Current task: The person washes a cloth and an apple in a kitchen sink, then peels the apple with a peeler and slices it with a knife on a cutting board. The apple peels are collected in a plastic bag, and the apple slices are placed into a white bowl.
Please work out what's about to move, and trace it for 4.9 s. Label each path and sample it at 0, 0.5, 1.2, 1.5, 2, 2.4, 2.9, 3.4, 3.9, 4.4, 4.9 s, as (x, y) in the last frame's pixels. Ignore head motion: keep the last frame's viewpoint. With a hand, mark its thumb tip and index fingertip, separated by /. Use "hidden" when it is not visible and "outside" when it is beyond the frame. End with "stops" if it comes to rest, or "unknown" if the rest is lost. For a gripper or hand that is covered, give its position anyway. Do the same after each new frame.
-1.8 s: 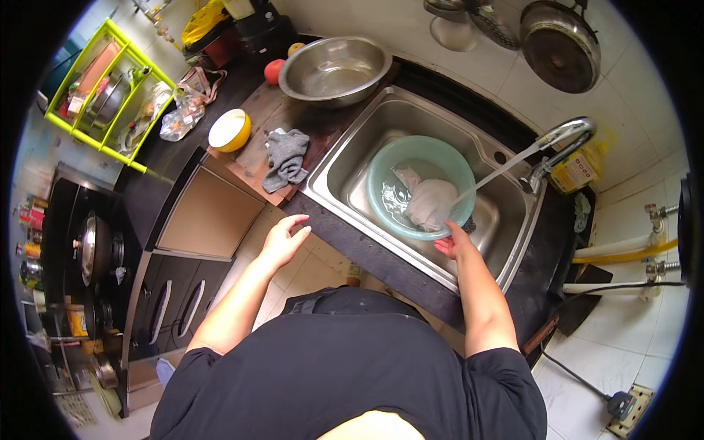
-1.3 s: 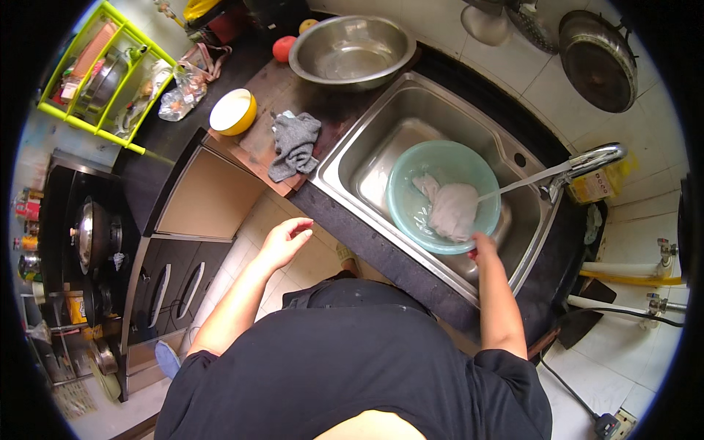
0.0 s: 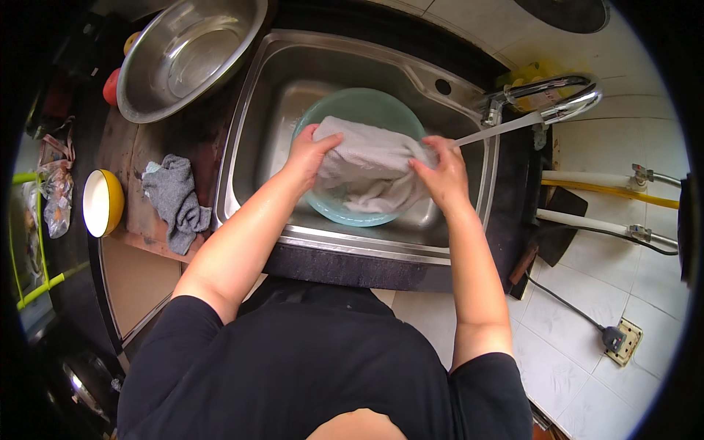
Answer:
white cloth: (372, 163) (346, 155) (346, 155) (352, 153) (346, 157) (338, 161) (362, 158) (394, 190) (389, 169) (398, 162) (384, 152)
left hand: (340, 134)/(334, 124) (336, 189)/(338, 160) (334, 140)/(354, 143) (329, 154)/(315, 139) (329, 135)/(325, 136) (338, 146)/(332, 150) (330, 163)/(325, 144) (378, 204)/(387, 194) (351, 125)/(387, 131) (383, 145)/(375, 129) (362, 124)/(379, 133)
right hand: (416, 160)/(425, 143) (355, 190)/(353, 163) (327, 188)/(326, 168) (373, 161)/(376, 140) (344, 153)/(353, 137) (340, 166)/(342, 153) (367, 183)/(372, 170) (411, 148)/(372, 146) (401, 155)/(372, 138) (425, 135)/(379, 134) (366, 156)/(377, 142)

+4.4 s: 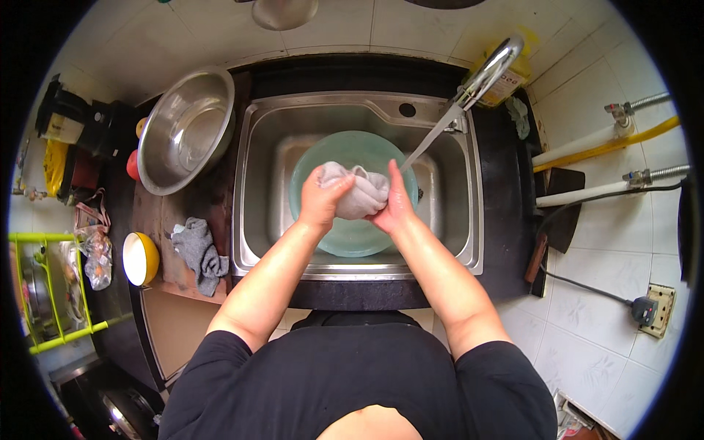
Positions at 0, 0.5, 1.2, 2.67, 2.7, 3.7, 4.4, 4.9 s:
white cloth: (359, 191) (340, 186) (334, 179) (498, 243) (497, 243) (491, 174) (274, 290) (225, 347)
left hand: (352, 180)/(346, 168) (340, 166)/(356, 170) (311, 170)/(315, 164) (405, 243)/(413, 225) (401, 241)/(408, 224) (340, 247)/(346, 236) (207, 332)/(206, 320) (218, 340)/(227, 309)
right hand: (395, 161)/(358, 171) (336, 193)/(340, 179) (343, 179)/(347, 156) (502, 246)/(525, 244) (493, 243)/(520, 243) (482, 177)/(497, 151) (290, 297)/(290, 275) (237, 320)/(247, 290)

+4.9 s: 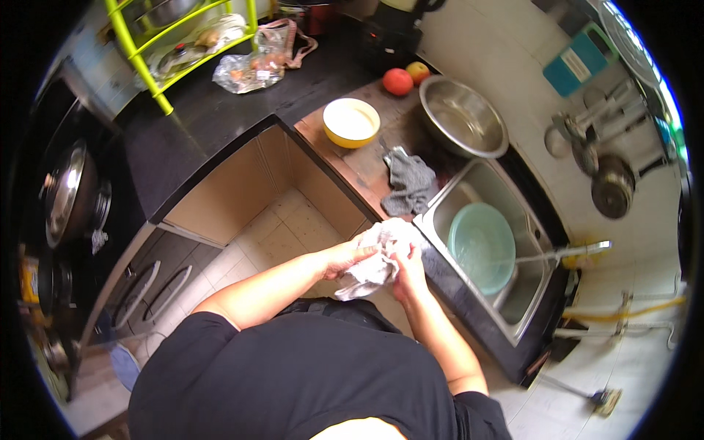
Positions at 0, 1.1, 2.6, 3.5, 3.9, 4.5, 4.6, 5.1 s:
white cloth: (376, 258) (191, 132) stops
teal plastic basin: (482, 249) (482, 249) (482, 249) (474, 249) (484, 245) (482, 234) (489, 228) (536, 202)
left hand: (378, 248)/(380, 235) (198, 120)/(175, 110) (445, 234)/(438, 226) (447, 233)/(441, 232) (453, 222)/(448, 223) (505, 208)/(498, 205) (516, 212)/(511, 207) (519, 225)/(525, 221)
right hand: (390, 249)/(404, 238) (384, 180)/(389, 161) (499, 292)/(499, 291) (497, 279)/(496, 280) (513, 276)/(512, 276) (478, 280)/(474, 280) (474, 270)/(468, 270) (523, 272)/(519, 270)

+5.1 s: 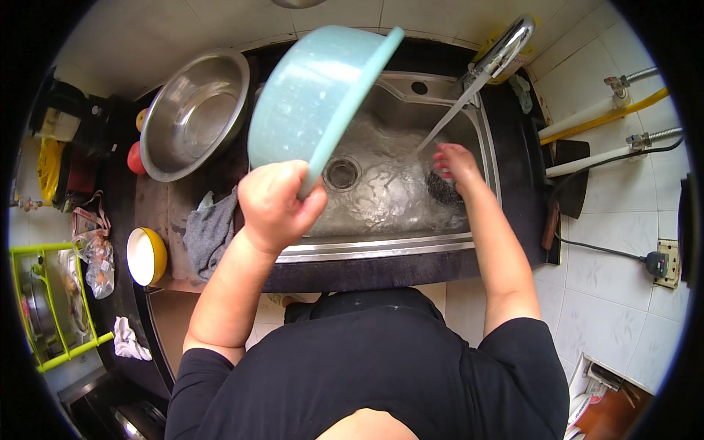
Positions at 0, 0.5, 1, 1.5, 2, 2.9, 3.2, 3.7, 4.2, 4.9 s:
teal plastic basin: (319, 108) (351, 156) (362, 174) (359, 168) stops
large red apple: (135, 158) (135, 158) (135, 158) (141, 155) (143, 153) (410, 156) (417, 156) (403, 163) (400, 158) (404, 169)
left hand: (313, 183)/(308, 177) (297, 169)/(292, 169) (281, 195)/(276, 181) (147, 157)/(137, 157) (143, 141)/(134, 145) (407, 145)/(393, 131) (405, 135)/(403, 135) (385, 133)/(397, 141) (402, 143)/(391, 140) (385, 152)/(392, 153)
right hand: (443, 147)/(438, 147) (421, 174)/(413, 175) (426, 185)/(430, 172) (348, 203)/(348, 192) (332, 228)/(336, 219) (419, 145)/(419, 134) (424, 145)/(421, 137) (414, 141)/(405, 142) (404, 144)/(402, 141) (404, 157)/(403, 151)

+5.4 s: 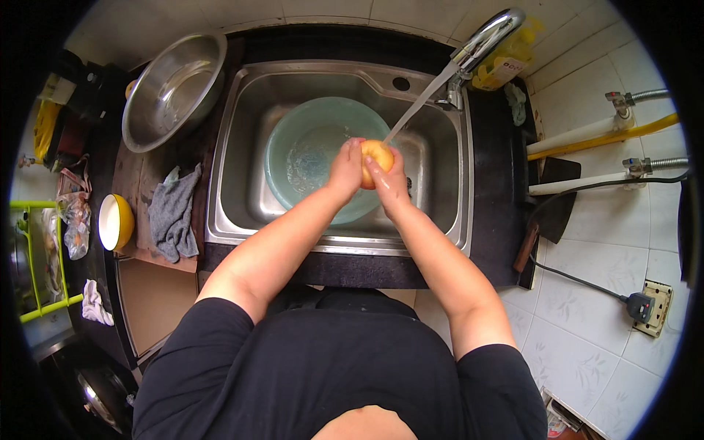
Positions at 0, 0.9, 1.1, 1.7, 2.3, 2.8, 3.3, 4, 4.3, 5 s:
large red apple: (374, 162) (374, 161) (375, 156) (368, 164) (371, 155) (374, 164) (351, 178) (276, 160) (236, 162) (209, 175)
left hand: (366, 147)/(361, 138) (380, 135)/(378, 132) (379, 142)/(373, 141) (360, 141)/(363, 141) (367, 144)/(359, 132) (384, 175)/(374, 144) (336, 155)/(345, 160) (277, 176)/(279, 121) (237, 165)/(231, 133) (199, 169)/(210, 158)
right hand: (369, 159)/(385, 146) (393, 148)/(387, 146) (383, 150)/(394, 139) (376, 150)/(375, 150) (385, 144)/(381, 148) (398, 152)/(370, 169) (351, 183)/(365, 161) (267, 155)/(296, 138) (340, 151)/(345, 125) unknown

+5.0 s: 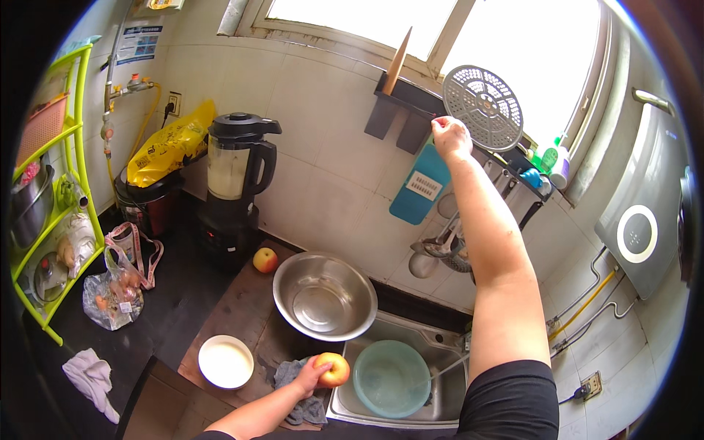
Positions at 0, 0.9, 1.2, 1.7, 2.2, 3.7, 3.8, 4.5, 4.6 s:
large red apple: (331, 370) (317, 362) (318, 363) (317, 361) (318, 360) (320, 361) (320, 362) stops
pink peeler: hidden hidden (436, 97) (441, 106) (435, 115) (492, 98) (508, 95) (517, 94) (500, 97)
round perforated metal steamer plate: (483, 108) (483, 108) (483, 108) (441, 170) (444, 173) (449, 131) (461, 117) (476, 87) (464, 89)
left hand: (331, 364)/(328, 358) (302, 355)/(320, 355) (304, 354)/(322, 356) (304, 350)/(323, 353) (306, 351)/(321, 352) stops
right hand: (433, 122)/(436, 123) (433, 114)/(443, 121) (447, 88)/(448, 97) (466, 108)/(460, 107) (454, 125)/(455, 121) (511, 119)/(511, 114) (523, 116)/(525, 112) (520, 115)/(527, 118) (513, 114)/(522, 116)

